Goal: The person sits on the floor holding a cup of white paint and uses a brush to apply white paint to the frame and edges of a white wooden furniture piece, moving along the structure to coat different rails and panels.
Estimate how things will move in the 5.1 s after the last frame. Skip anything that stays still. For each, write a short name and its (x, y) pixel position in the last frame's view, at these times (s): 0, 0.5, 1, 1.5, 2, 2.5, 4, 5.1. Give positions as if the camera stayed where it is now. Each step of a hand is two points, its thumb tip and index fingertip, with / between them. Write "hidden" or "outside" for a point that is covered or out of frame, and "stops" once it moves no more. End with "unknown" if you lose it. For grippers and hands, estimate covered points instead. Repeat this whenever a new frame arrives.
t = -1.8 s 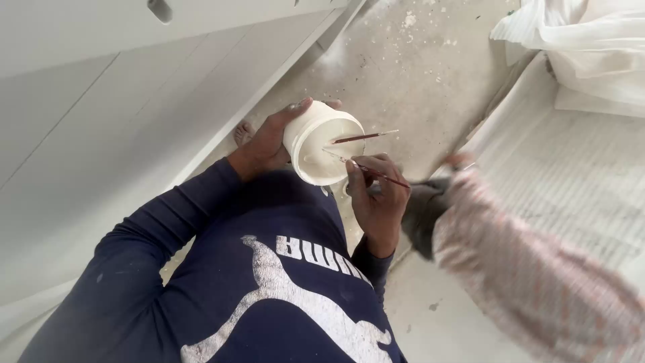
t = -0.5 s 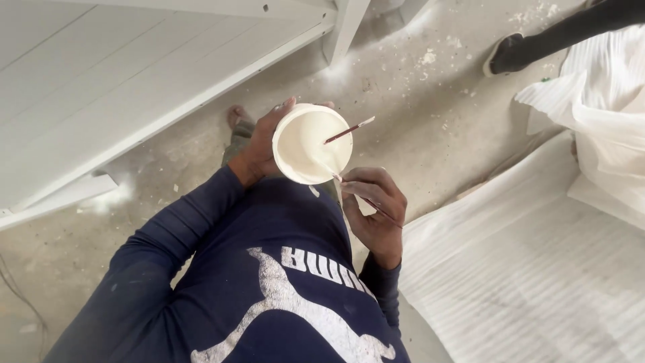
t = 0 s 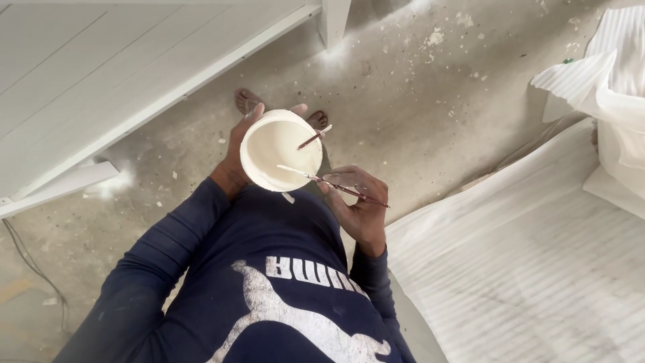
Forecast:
white plastic paint cup: (281, 150) (269, 163) (231, 215) (213, 243) (214, 245) (237, 231) (247, 155) (267, 102)
thin red-handled paintbrush: (335, 187) (316, 184) (263, 233) (216, 282) (228, 280) (263, 264) (262, 132) (289, 86)
left hand: (260, 103)/(307, 110) (244, 120)/(292, 124) (195, 192)/(228, 179) (175, 227)/(203, 211) (175, 229)/(205, 211) (200, 213)/(232, 196) (215, 150)/(233, 129) (252, 114)/(251, 99)
right hand: (322, 184)/(327, 179) (307, 186)/(309, 182) (247, 235)/(252, 229) (214, 281)/(205, 285) (224, 280)/(217, 278) (252, 263)/(252, 259) (265, 129)/(260, 129) (288, 88)/(293, 85)

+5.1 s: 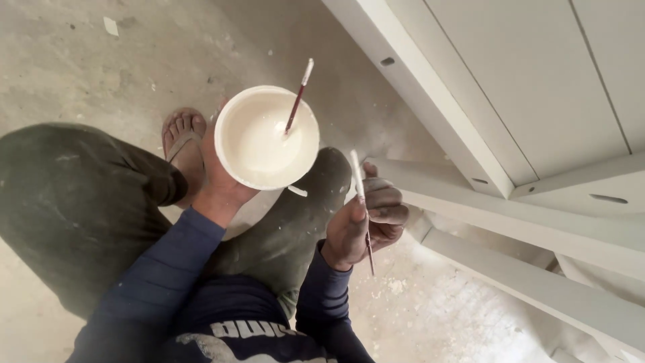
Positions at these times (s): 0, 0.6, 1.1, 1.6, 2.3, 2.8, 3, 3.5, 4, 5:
white plastic paint cup: (267, 138) (261, 141) (257, 140) (260, 143) (261, 144) stops
thin red-handled paintbrush: (363, 210) (365, 123) (363, 111) (374, 114) (361, 112) (346, 96) (343, 92) (347, 97) (366, 118) (363, 118)
left hand: (222, 107)/(258, 98) (219, 102)/(262, 97) (214, 100)/(263, 93) (216, 101)/(267, 97) (217, 102)/(267, 96) (216, 103)/(265, 95) (213, 102)/(264, 95) (216, 102)/(266, 94) (221, 105)/(271, 97) (222, 106)/(277, 98)
right hand: (360, 210)/(367, 215) (369, 99)/(372, 116) (369, 87)/(370, 103) (375, 87)/(374, 107) (369, 83)/(368, 103) (365, 68)/(359, 89) (361, 68)/(353, 85) (362, 71)/(357, 88) (376, 88)/(374, 111) (369, 87)/(373, 110)

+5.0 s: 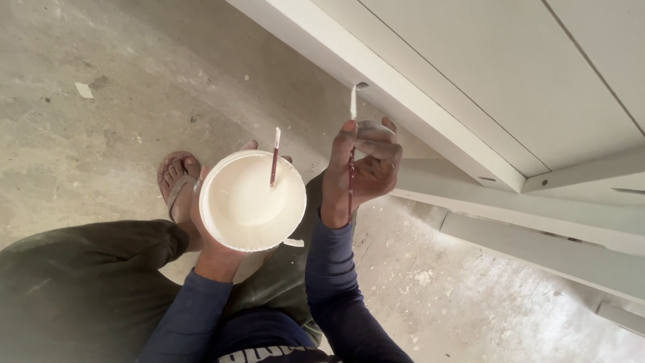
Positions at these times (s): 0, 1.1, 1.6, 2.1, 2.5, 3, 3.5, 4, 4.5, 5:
white plastic paint cup: (253, 201) (247, 205) (246, 206) (245, 206) (244, 205) (246, 206) (246, 206) (249, 210) (275, 204) (275, 201)
thin red-handled paintbrush: (352, 154) (357, 152) (357, 154) (357, 155) (357, 162) (354, 155) (355, 154) (363, 168) (349, 241) (356, 236)
left hand: (205, 168)/(260, 143) (231, 177)/(253, 148) (216, 177)/(252, 149) (214, 176)/(252, 149) (214, 175)/(251, 147) (207, 175)/(252, 149) (205, 179)/(253, 153) (201, 180)/(255, 152) (219, 173)/(264, 149) (220, 172)/(261, 148)
right hand: (351, 122)/(360, 144) (354, 123)/(365, 142) (352, 127)/(367, 146) (356, 130)/(366, 147) (356, 137)/(368, 158) (354, 127)/(364, 149) (355, 125)/(365, 146) (361, 162)/(368, 177) (328, 237)/(334, 228) (338, 225)/(342, 227)

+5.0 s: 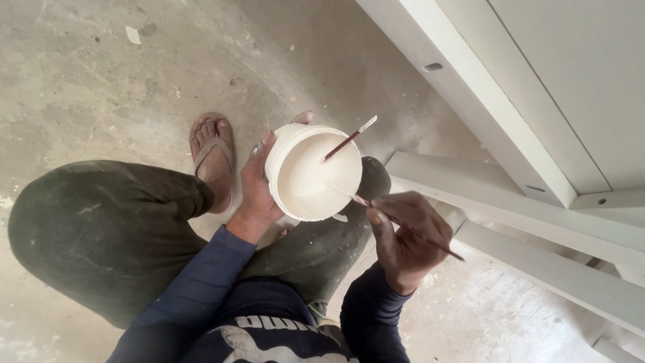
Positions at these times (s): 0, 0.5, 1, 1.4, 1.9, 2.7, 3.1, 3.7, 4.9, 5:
white plastic paint cup: (313, 172) (308, 170) (300, 173) (300, 172) (297, 170) stops
thin red-handled paintbrush: (393, 220) (387, 225) (412, 190) (424, 145) (424, 134) (421, 135) stops
left hand: (266, 133)/(307, 117) (261, 131)/(303, 120) (260, 134)/(304, 121) (258, 135)/(303, 121) stops
right hand: (376, 207)/(380, 209) (376, 220)/(380, 215) (414, 198)/(417, 191) (416, 149)/(430, 146) (414, 127)/(429, 127) (415, 122)/(428, 125) (416, 125)/(431, 129) (417, 128)/(434, 131) (417, 128)/(430, 132) (415, 129)/(429, 133)

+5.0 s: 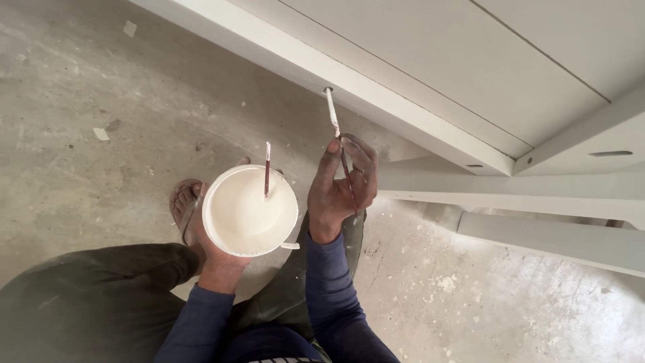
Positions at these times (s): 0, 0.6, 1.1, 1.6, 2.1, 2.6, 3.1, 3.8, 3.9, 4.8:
white plastic paint cup: (250, 211) (252, 214) (254, 214) (250, 219) (251, 219) (249, 220) (247, 220) (264, 219) (268, 219) (288, 220)
thin red-handled paintbrush: (342, 150) (340, 151) (342, 174) (339, 157) (336, 155) (334, 156) (333, 156) (342, 198) (344, 197) (348, 236)
left hand: (203, 188)/(241, 164) (203, 191)/(246, 167) (207, 191)/(249, 168) (206, 196)/(247, 171) (205, 194)/(249, 170) (203, 194)/(248, 171) (204, 196)/(248, 172) (226, 192)/(270, 173) (230, 192)/(272, 174) (240, 195)/(276, 173)
right hand: (334, 143)/(347, 143) (332, 147)/(344, 145) (338, 171)/(350, 166) (331, 146)/(344, 147) (329, 145)/(341, 146) (327, 147)/(340, 149) (326, 147)/(338, 147) (344, 197)/(340, 192) (344, 196)/(340, 192) (328, 224)/(331, 227)

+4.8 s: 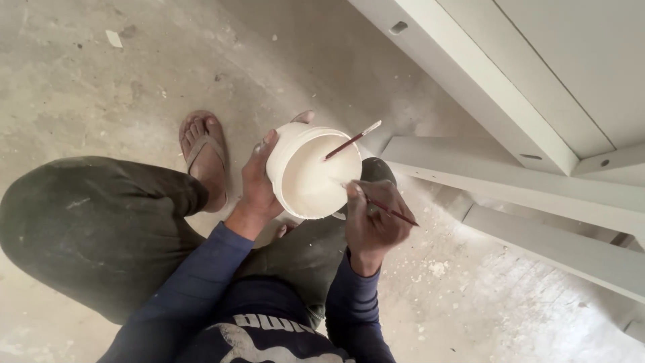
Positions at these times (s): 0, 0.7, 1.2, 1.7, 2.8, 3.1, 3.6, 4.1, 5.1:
white plastic paint cup: (314, 171) (311, 164) (308, 159) (305, 158) (314, 160) (313, 159) (309, 158) (297, 157) (289, 153)
thin red-handled paintbrush: (375, 202) (399, 210) (419, 214) (404, 208) (373, 199) (401, 209) (377, 206) (405, 159) (400, 109)
left hand: (269, 133)/(310, 118) (265, 126)/(307, 112) (259, 123)/(302, 108) (257, 120)/(297, 107) (268, 124)/(306, 108) (266, 123)/(304, 108) (261, 121)/(304, 105) (253, 123)/(293, 110) (243, 122)/(283, 107)
right hand: (357, 185)/(358, 189) (398, 210)/(389, 199) (422, 216)/(409, 203) (405, 207)/(399, 193) (350, 190)/(362, 180) (376, 198)/(387, 190) (371, 204)/(371, 200) (413, 172)/(406, 160) (386, 101)/(395, 99)

